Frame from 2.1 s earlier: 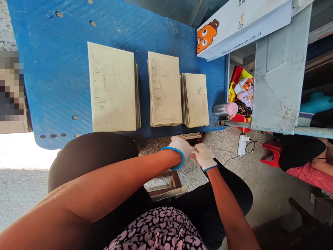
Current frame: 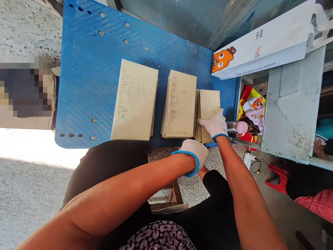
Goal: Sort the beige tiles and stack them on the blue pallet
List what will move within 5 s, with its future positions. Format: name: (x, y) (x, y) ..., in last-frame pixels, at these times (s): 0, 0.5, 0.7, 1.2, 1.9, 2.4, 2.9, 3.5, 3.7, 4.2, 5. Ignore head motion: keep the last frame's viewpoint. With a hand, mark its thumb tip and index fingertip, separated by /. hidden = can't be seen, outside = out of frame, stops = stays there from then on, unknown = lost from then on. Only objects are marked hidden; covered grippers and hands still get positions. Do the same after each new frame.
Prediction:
beige tile with dark marks: hidden hidden hidden hidden (206, 155) (221, 165) (221, 140) (218, 117) (213, 113) (209, 112) (212, 116)
left hand: (198, 160)/(199, 156) (195, 163)/(198, 161) (198, 162)/(198, 159) (200, 152)/(196, 145) (195, 157)/(194, 151) (205, 167)/(201, 164) (217, 150)/(207, 152) (200, 159)/(199, 154) (199, 160)/(200, 157) (196, 163)/(199, 160) (201, 151)/(197, 144)
right hand: (198, 122)/(220, 110) (210, 117)/(228, 111) (219, 130)/(234, 126) (189, 155)/(211, 150) (192, 155)/(214, 150) (214, 168)/(244, 162) (195, 156)/(227, 144) (205, 127)/(229, 112) (202, 123)/(224, 108) (200, 118)/(219, 107) (189, 154)/(210, 150)

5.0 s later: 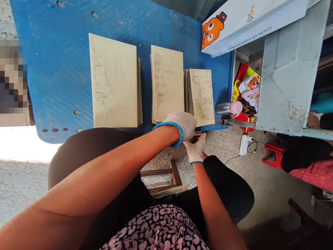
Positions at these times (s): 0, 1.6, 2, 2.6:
beige tile: hidden (214, 147) (217, 130) (216, 108)
left hand: (193, 134)/(189, 128) (196, 154)/(195, 152) (211, 141)/(200, 144) (214, 135)/(200, 128)
right hand: (184, 140)/(205, 134) (205, 153)/(233, 142) unknown

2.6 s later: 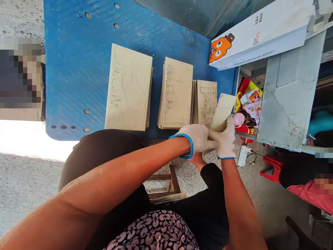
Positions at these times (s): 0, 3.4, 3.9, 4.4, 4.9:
beige tile: (221, 118) (209, 101) stops
beige tile: hidden hidden (238, 141) (232, 123) (233, 117)

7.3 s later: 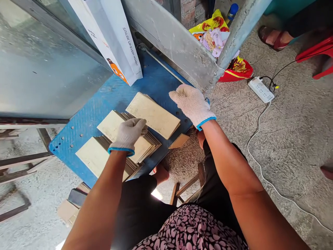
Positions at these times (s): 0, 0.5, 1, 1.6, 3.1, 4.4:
beige tile: (180, 142) (180, 142) (181, 143) (183, 144) (138, 126) (151, 115)
left hand: (147, 122)/(147, 125) (175, 150)/(172, 145) (176, 150)/(175, 146) (182, 151)/(183, 154) (114, 137)/(135, 130) (146, 121)/(146, 115)
right hand: (170, 92)/(180, 101) (175, 89)/(189, 100) (175, 90)/(188, 100) (175, 90)/(185, 100) (155, 111)/(164, 120) unknown

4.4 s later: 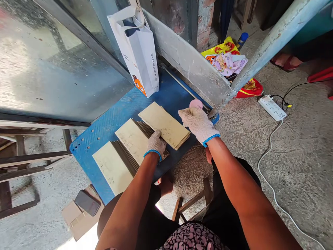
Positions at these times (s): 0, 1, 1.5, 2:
left hand: (159, 131)/(159, 125) (167, 133)/(162, 136) (173, 136)/(171, 134) (183, 125)/(180, 125)

